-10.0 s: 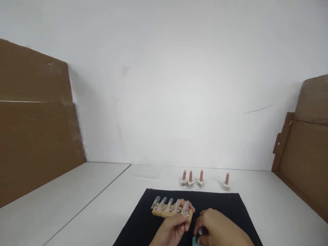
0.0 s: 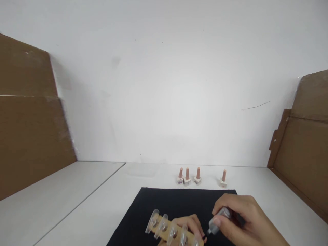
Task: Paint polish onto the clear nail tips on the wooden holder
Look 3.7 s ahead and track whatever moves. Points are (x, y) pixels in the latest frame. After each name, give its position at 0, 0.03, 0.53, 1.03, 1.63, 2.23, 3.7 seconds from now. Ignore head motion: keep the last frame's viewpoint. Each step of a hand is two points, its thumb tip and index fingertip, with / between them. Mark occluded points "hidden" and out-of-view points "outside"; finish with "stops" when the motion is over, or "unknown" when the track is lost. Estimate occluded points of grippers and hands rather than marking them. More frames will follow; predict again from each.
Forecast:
wooden holder with clear nail tips: (175, 232) (175, 232) (174, 230) (174, 230) (174, 231) (175, 230) (167, 212)
nail polish brush with silver cap: (218, 221) (220, 221) (218, 217) (214, 214) (216, 212) (215, 215) (199, 225)
left hand: outside/(201, 242) outside/(201, 242) (191, 239)/(199, 234) unknown
right hand: (213, 216)/(211, 228) (214, 216)/(212, 228) (217, 212)/(209, 217) (213, 212)/(206, 212) (217, 210)/(208, 213) (218, 211)/(207, 219) (205, 226)/(192, 230)

